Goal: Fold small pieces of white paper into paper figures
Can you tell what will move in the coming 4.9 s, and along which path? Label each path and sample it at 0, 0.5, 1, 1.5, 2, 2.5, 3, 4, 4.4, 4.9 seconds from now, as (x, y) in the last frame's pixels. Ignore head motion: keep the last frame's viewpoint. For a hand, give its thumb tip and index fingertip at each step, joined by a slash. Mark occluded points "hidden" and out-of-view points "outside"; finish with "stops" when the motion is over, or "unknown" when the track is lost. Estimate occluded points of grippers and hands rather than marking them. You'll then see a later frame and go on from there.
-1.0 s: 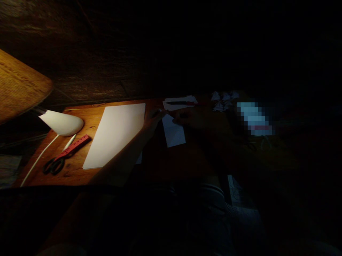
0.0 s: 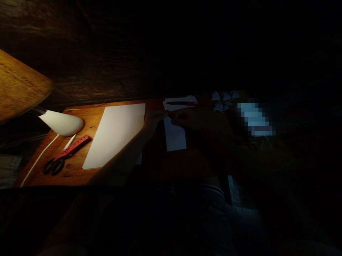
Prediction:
small folded white paper: (175, 134) (176, 134) (176, 134) (172, 129) (170, 127) (170, 127) (168, 127) (169, 129) (171, 129) (175, 128)
left hand: (168, 112)/(164, 115) (172, 117)/(168, 120) (172, 118)/(167, 118) (163, 111)/(158, 114) (159, 106)/(152, 113) (159, 103)/(153, 112) (167, 116)/(161, 111) (168, 117)/(162, 115) (174, 119)/(169, 119) (169, 114)/(163, 114)

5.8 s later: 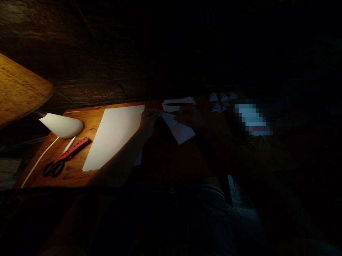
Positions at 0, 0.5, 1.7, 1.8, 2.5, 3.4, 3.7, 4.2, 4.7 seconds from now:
small folded white paper: (178, 129) (174, 129) (171, 133) (171, 133) (174, 135) (165, 124) (169, 130) (169, 131) (170, 133)
left hand: (162, 113)/(158, 115) (159, 111)/(155, 114) (170, 120)/(167, 119) (170, 121)/(167, 119) (170, 121)/(168, 121) (157, 108)/(152, 110) (165, 115)/(161, 115) (170, 121)/(167, 120) (169, 122)/(166, 122)
right hand: (175, 118)/(181, 118) (175, 120)/(180, 120) (171, 120)/(174, 122) (171, 120)/(173, 122) (171, 123)/(172, 124) (179, 110)/(181, 114) (172, 120)/(173, 121) (172, 121)/(173, 123) (168, 125)/(172, 125)

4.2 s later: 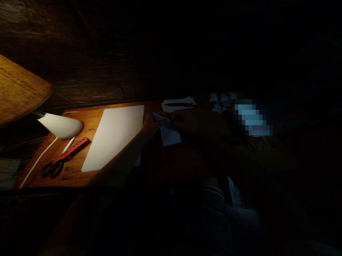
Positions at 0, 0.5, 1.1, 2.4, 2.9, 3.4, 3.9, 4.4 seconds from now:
small folded white paper: (169, 132) (170, 133) (173, 135) (184, 132) (189, 130) (186, 134) (183, 135) (184, 131)
left hand: (169, 121)/(166, 120) (168, 122)/(166, 122) (169, 123)/(166, 123) (165, 120)/(163, 121) (162, 116)/(161, 117) (168, 121)/(164, 122) (164, 120)/(162, 121) (163, 113)/(162, 116)
right hand: (171, 122)/(173, 123) (168, 125)/(172, 126) (170, 128)/(175, 126) (173, 124)/(180, 124) (179, 120)/(187, 120) (173, 125)/(183, 125) (173, 125)/(183, 124) (176, 123)/(185, 122)

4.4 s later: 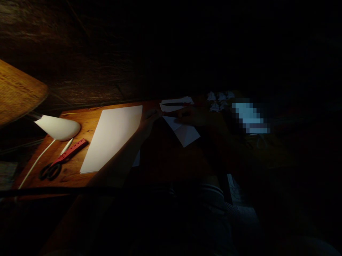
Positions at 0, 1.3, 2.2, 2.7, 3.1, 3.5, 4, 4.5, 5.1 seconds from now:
small folded white paper: (183, 131) (174, 127) (173, 127) (171, 131) (166, 126) (166, 126) (168, 131) (165, 134) (169, 134)
left hand: (161, 113)/(160, 116) (164, 119)/(166, 114) (168, 117)/(165, 116) (169, 122)/(166, 120) (169, 124)/(165, 116) (169, 122)/(168, 111) (170, 121)/(171, 115) (172, 123)/(169, 119) (172, 125)/(170, 118)
right hand: (174, 122)/(184, 122) (171, 118)/(173, 121) (167, 114)/(174, 121) (170, 118)/(172, 114) (174, 117)/(172, 111) (176, 114)/(173, 111) (175, 114)/(172, 113) (169, 114)/(172, 117) (170, 115)/(173, 117)

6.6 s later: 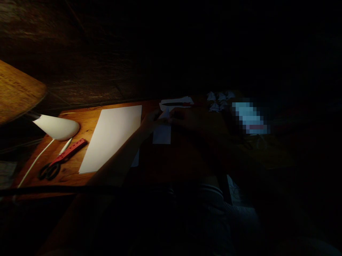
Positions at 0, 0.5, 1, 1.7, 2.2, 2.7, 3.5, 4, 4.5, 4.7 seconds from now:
small folded white paper: (162, 129) (167, 130) (171, 130) (172, 126) (173, 125) (173, 126) (173, 121) stops

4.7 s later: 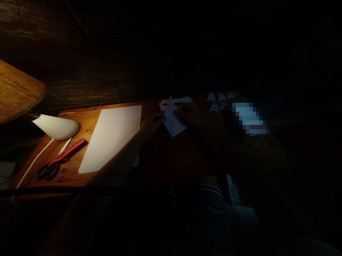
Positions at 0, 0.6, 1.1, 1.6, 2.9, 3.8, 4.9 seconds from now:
small folded white paper: (174, 120) (174, 121) (174, 132) stops
left hand: (167, 117)/(162, 123) (167, 117)/(160, 123) (165, 113)/(161, 120) (165, 113)/(160, 120) (163, 113)/(161, 117) (160, 112)/(161, 114) (158, 112)/(156, 114)
right hand: (171, 111)/(178, 115) (172, 111)/(180, 115) (168, 124)/(174, 125) stops

